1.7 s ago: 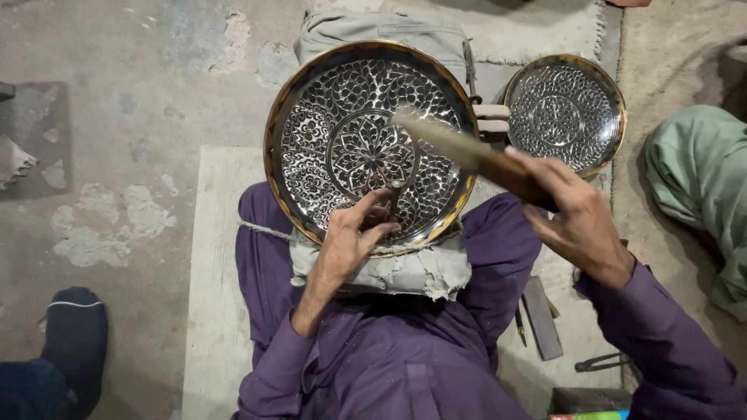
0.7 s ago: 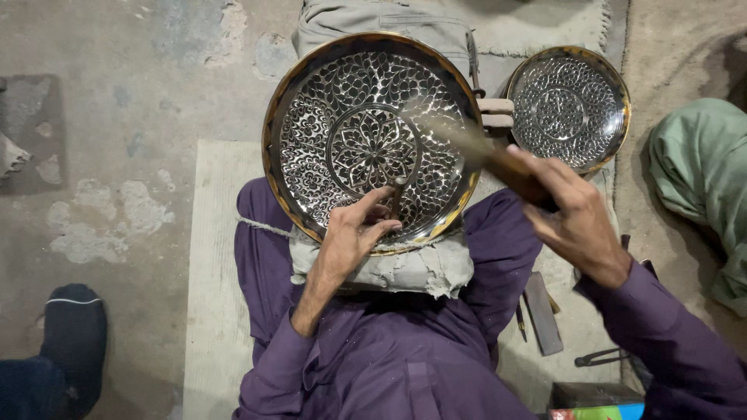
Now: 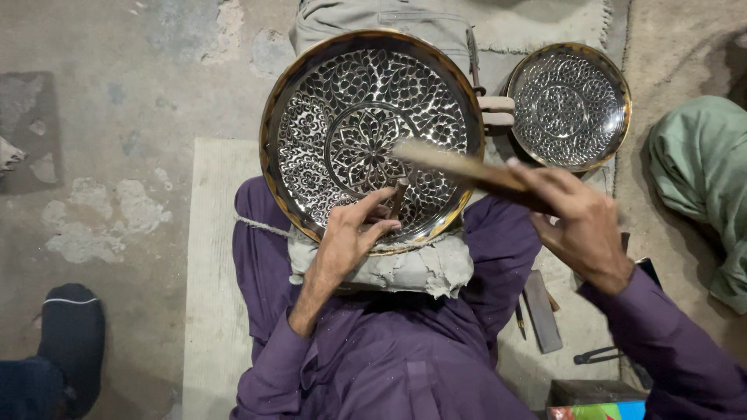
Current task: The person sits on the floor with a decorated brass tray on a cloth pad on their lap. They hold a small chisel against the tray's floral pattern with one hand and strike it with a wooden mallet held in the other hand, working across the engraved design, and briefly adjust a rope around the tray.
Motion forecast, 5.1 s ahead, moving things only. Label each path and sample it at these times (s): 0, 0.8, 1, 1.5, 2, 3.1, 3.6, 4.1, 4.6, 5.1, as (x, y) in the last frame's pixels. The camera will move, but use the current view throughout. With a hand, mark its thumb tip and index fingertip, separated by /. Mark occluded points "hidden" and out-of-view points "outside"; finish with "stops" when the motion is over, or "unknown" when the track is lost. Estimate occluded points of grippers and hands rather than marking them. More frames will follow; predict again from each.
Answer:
long wooden mallet: (495, 180) (514, 176) (499, 192) (498, 193) (500, 180) (570, 155) (480, 134) (499, 145) stops
small metal chisel: (397, 199) (400, 202) (401, 201) (400, 203) (394, 197) (379, 196) (371, 201) stops
left hand: (395, 224)/(393, 188) (395, 224)/(396, 189) (396, 224)/(397, 187) (397, 223)/(400, 187) (397, 218)/(390, 183) (390, 214)/(369, 181) (392, 212)/(367, 188) stops
right hand: (531, 214)/(515, 159) (526, 214)/(528, 162) (535, 224)/(520, 172) (530, 224)/(517, 171) (538, 208)/(519, 158) (499, 219)/(510, 183) (493, 194)/(500, 133) (497, 147)/(454, 123) (500, 149)/(452, 121) (497, 150)/(448, 118)

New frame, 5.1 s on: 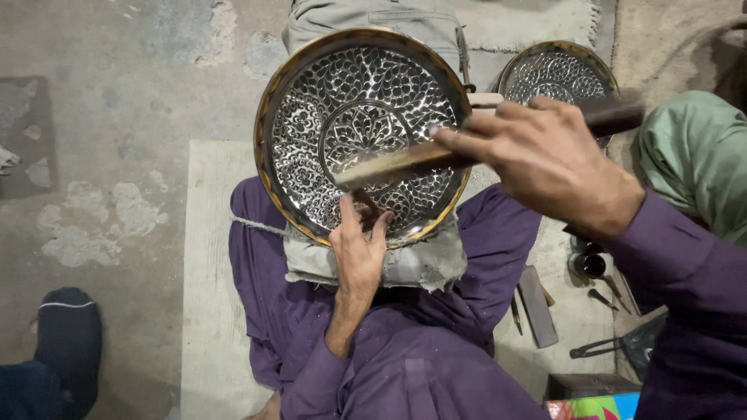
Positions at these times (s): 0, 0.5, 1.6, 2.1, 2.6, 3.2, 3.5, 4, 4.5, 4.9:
long wooden mallet: (488, 144) (484, 144) (491, 146) (493, 150) (487, 146) (499, 142) (455, 132) (473, 133) stops
right hand: (489, 147)/(440, 116) (485, 148)/(441, 118) (500, 143)/(451, 130) (499, 154)/(454, 123) (509, 157)/(460, 124) (509, 150)/(469, 120) (492, 144)/(450, 101) (471, 132)/(429, 118) (469, 143)/(435, 112) (488, 148)/(480, 107)

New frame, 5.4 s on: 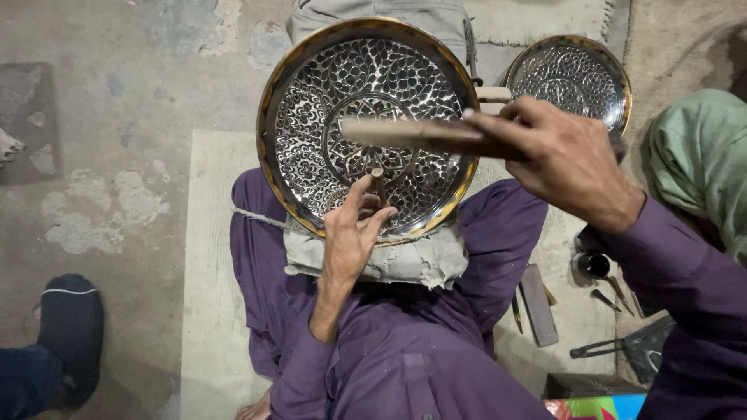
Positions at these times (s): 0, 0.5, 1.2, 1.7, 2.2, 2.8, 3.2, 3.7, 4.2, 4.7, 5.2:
long wooden mallet: (479, 139) (491, 150) (483, 136) (481, 127) (489, 104) (482, 157) (485, 135) (499, 152) (469, 101) (459, 125) (487, 136)
right hand: (509, 159)/(476, 112) (511, 151)/(477, 119) (507, 159)/(475, 122) (501, 159)/(475, 134) (507, 160)/(488, 117) (506, 163)/(481, 131) (507, 164)/(492, 121) (525, 159)/(491, 129) (503, 143)/(479, 94) (496, 131)/(459, 96) (495, 138)/(471, 112)

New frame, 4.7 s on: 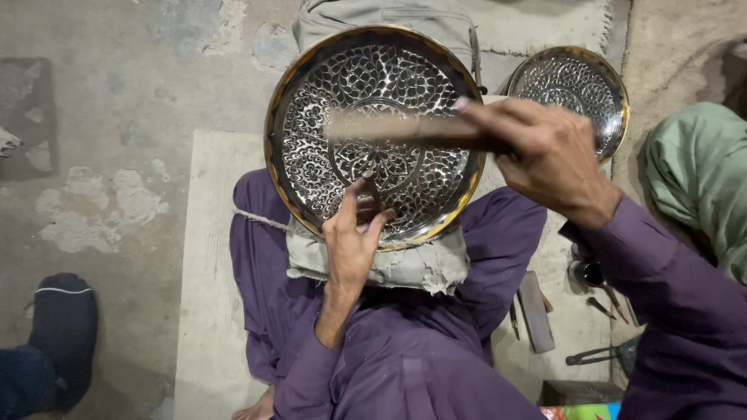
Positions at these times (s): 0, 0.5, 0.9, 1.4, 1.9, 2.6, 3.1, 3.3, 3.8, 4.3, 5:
long wooden mallet: (461, 132) (488, 143) (475, 135) (486, 130) (476, 153) (474, 135) (481, 131) (481, 159) (489, 164) (494, 171) (480, 160)
small metal chisel: (375, 192) (374, 192) (374, 189) (387, 192) (385, 191) (386, 191) (387, 191) (388, 192) (390, 191) (391, 190) (380, 186)
left hand: (385, 209)/(367, 177) (389, 210)/(371, 177) (381, 205)/(372, 174) (390, 214)/(385, 177) (384, 211)/(382, 180) (387, 212)/(381, 179) (388, 213)/(385, 179) (385, 212)/(385, 180) (384, 211)/(386, 177) (385, 212)/(388, 178) (386, 207)/(378, 173)
right hand: (497, 139)/(462, 104) (496, 145)/(473, 119) (501, 168)/(495, 123) (474, 211)/(479, 166) (501, 197)/(487, 139) (489, 184)/(483, 129) (495, 186)/(491, 135) (510, 189)/(494, 138) (515, 194)/(506, 147) (525, 200)/(515, 156) (513, 187)/(501, 145)

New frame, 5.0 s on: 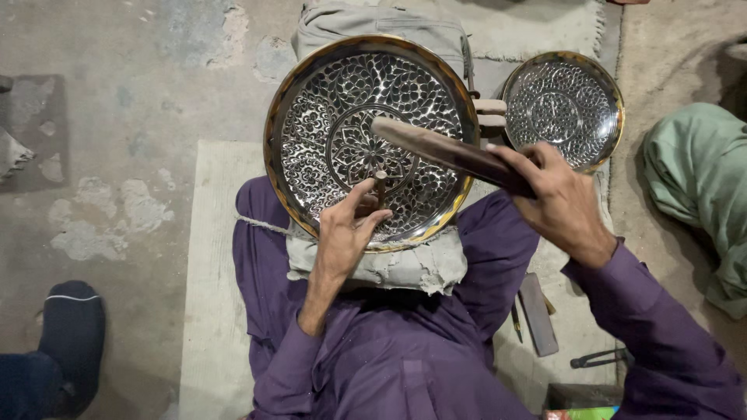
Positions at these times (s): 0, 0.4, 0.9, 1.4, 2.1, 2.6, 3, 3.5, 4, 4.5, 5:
long wooden mallet: (479, 163) (465, 146) (478, 165) (473, 165) (478, 176) (478, 175) (494, 151) (497, 154) (504, 162) (505, 172) (494, 181)
right hand: (512, 190)/(498, 148) (501, 149)/(481, 129) (527, 175)/(494, 145) (500, 198)/(491, 150) (512, 182)/(497, 159) (511, 188)/(498, 161) (496, 197)/(499, 165) (497, 198)/(500, 166) (502, 203)/(504, 174) (503, 213)/(504, 177) (508, 210)/(498, 182)

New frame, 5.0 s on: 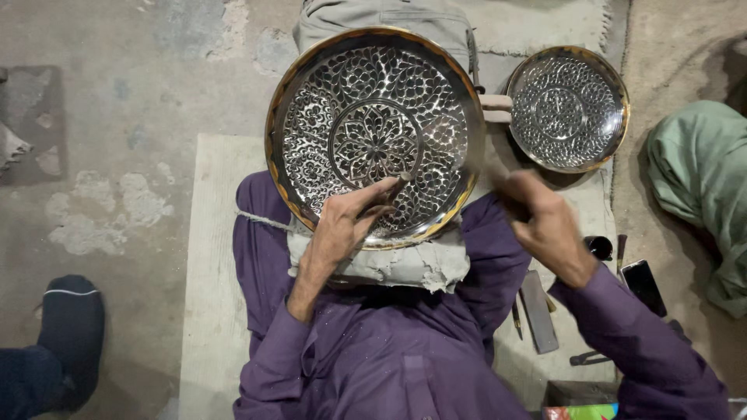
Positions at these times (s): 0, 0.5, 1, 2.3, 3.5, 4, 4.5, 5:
long wooden mallet: (496, 177) (497, 129) (484, 131) (490, 159) (489, 175) (489, 182) (489, 182) (484, 185)
right hand: (510, 208)/(500, 179) (499, 177)/(500, 122) (507, 147)/(498, 113) (513, 187)/(509, 145) (514, 190)/(510, 165) (513, 196)/(510, 171) (516, 195)/(514, 171) (515, 199)/(509, 176)

